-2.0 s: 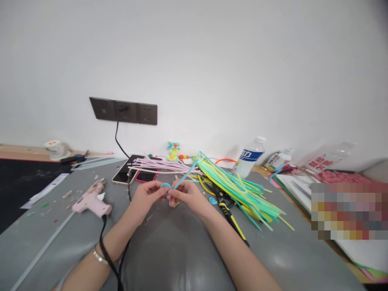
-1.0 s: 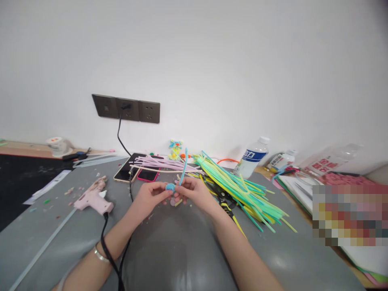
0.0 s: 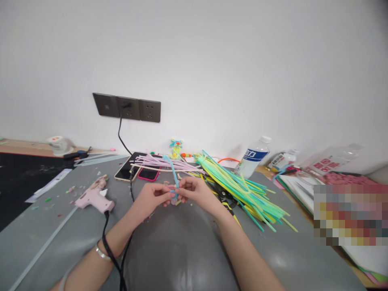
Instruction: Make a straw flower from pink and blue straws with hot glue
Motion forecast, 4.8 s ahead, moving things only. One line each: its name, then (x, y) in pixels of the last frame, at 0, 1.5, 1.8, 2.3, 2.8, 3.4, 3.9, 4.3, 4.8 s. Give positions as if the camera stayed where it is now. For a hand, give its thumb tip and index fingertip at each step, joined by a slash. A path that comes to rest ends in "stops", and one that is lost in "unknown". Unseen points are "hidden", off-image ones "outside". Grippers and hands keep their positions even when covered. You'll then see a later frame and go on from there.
blue coiled straw: (176, 188) (176, 195) (175, 191) (171, 188) (174, 195) (181, 178) (183, 176) (176, 185) (176, 187)
small pink straw bundle: hidden hidden hidden hidden hidden (167, 188) (162, 180) (166, 186) (166, 188)
left hand: (177, 195)/(173, 200) (177, 199)/(174, 203) (178, 195)/(178, 195) (174, 191)/(173, 195) (179, 203)/(173, 200) (170, 191)/(170, 183) (165, 184)/(166, 179) (173, 190)/(164, 187) (174, 191)/(166, 189)
right hand: (173, 191)/(179, 192) (173, 195)/(176, 199) (175, 190)/(176, 193) (174, 186)/(177, 189) (173, 195)/(177, 197) (183, 176)/(185, 180) (185, 174)/(186, 178) (178, 181)/(179, 186) (175, 182)/(178, 188)

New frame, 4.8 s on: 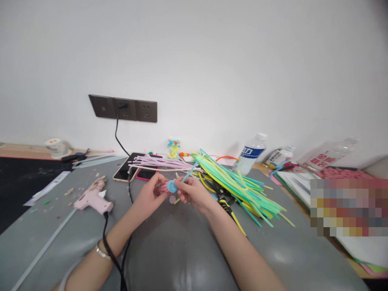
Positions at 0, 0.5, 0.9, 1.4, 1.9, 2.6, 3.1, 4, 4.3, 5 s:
blue coiled straw: (173, 186) (171, 188) (169, 189) (168, 187) (171, 194) (171, 191) (168, 192) (175, 185) (174, 180) (173, 181)
small pink straw bundle: (164, 188) (165, 190) (165, 192) (164, 194) (166, 197) (169, 200) (167, 200) (166, 190) (165, 186) (168, 191)
left hand: (172, 190)/(164, 189) (173, 186)/(165, 189) (172, 183)/(164, 188) (169, 180)/(164, 187) (172, 183)/(171, 190) (171, 181)/(178, 193) (171, 180)/(178, 194) (172, 191)/(177, 180) (170, 187)/(173, 180) (171, 185)/(172, 182)
right hand: (173, 181)/(176, 187) (171, 183)/(175, 188) (172, 182)/(173, 187) (176, 179)/(177, 180) (168, 190)/(167, 188) (173, 185)/(175, 183) (167, 194)/(169, 190) (176, 182)/(175, 183) stops

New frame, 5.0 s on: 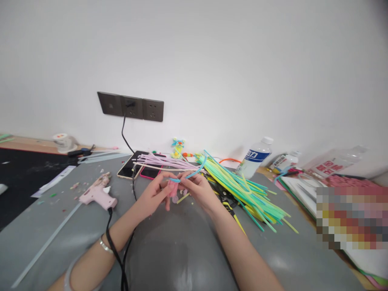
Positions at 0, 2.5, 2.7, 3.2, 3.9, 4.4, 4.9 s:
blue coiled straw: (176, 180) (174, 192) stops
small pink straw bundle: (172, 190) hidden (166, 176) (165, 178) (164, 189) stops
pink hot glue gun: (97, 194) (171, 152) (202, 158) (203, 167) stops
right hand: (181, 180)/(182, 181) (175, 156)/(161, 162) (204, 164)/(187, 162) (203, 169)/(190, 169) (205, 168)/(194, 169) stops

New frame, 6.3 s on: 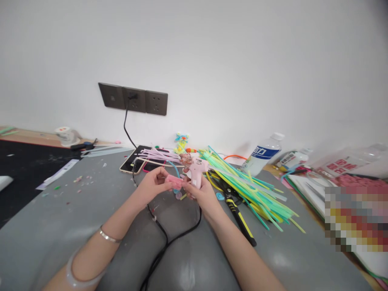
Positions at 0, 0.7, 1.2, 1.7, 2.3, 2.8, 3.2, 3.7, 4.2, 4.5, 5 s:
small pink straw bundle: (174, 183) (164, 177) (162, 178) (166, 181) (161, 182) (163, 179) (162, 180) (165, 175) (166, 173) (166, 174) (163, 172)
pink hot glue gun: (196, 168) (205, 166) (205, 165) (205, 166) (205, 166) (205, 166) (205, 166) (205, 166) (204, 165) (204, 165) (198, 170)
left hand: (177, 184)/(168, 180) (169, 172)/(165, 162) (169, 182)/(168, 177) (167, 190)/(170, 178) (166, 189)/(168, 176) (164, 188)/(166, 173) (167, 186)/(167, 180) (169, 179)/(169, 172) (170, 178)/(169, 170) (170, 176)/(161, 176) (169, 175)/(167, 170)
right hand: (182, 182)/(185, 173) (191, 175)/(194, 168) (190, 175)/(194, 168) (190, 175)/(194, 168) (194, 172)/(194, 171) (194, 172)/(195, 173) (194, 172)/(195, 174) (197, 170)/(198, 177) (198, 171)/(197, 175) (198, 171)/(194, 172) (197, 171)/(185, 177)

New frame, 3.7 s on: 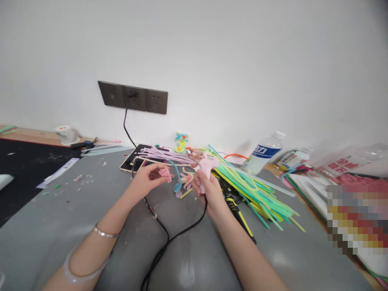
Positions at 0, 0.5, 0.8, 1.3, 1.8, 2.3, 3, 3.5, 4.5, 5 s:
small pink straw bundle: (165, 174) (166, 172) (166, 173) (164, 171) (161, 167) stops
pink hot glue gun: (205, 164) (205, 164) (205, 164) (199, 168) (192, 171) stops
left hand: (169, 178)/(169, 171) (170, 176)/(169, 168) (170, 174)/(161, 174) (169, 173)/(167, 169) (164, 170)/(164, 163) (163, 170)/(165, 163) (163, 170)/(164, 163) stops
right hand: (197, 169)/(198, 176) (198, 169)/(197, 173) (198, 169)/(195, 170) (197, 170)/(185, 176) (191, 175)/(180, 184) (190, 176)/(181, 185) (191, 175)/(183, 187) (190, 177)/(183, 188) stops

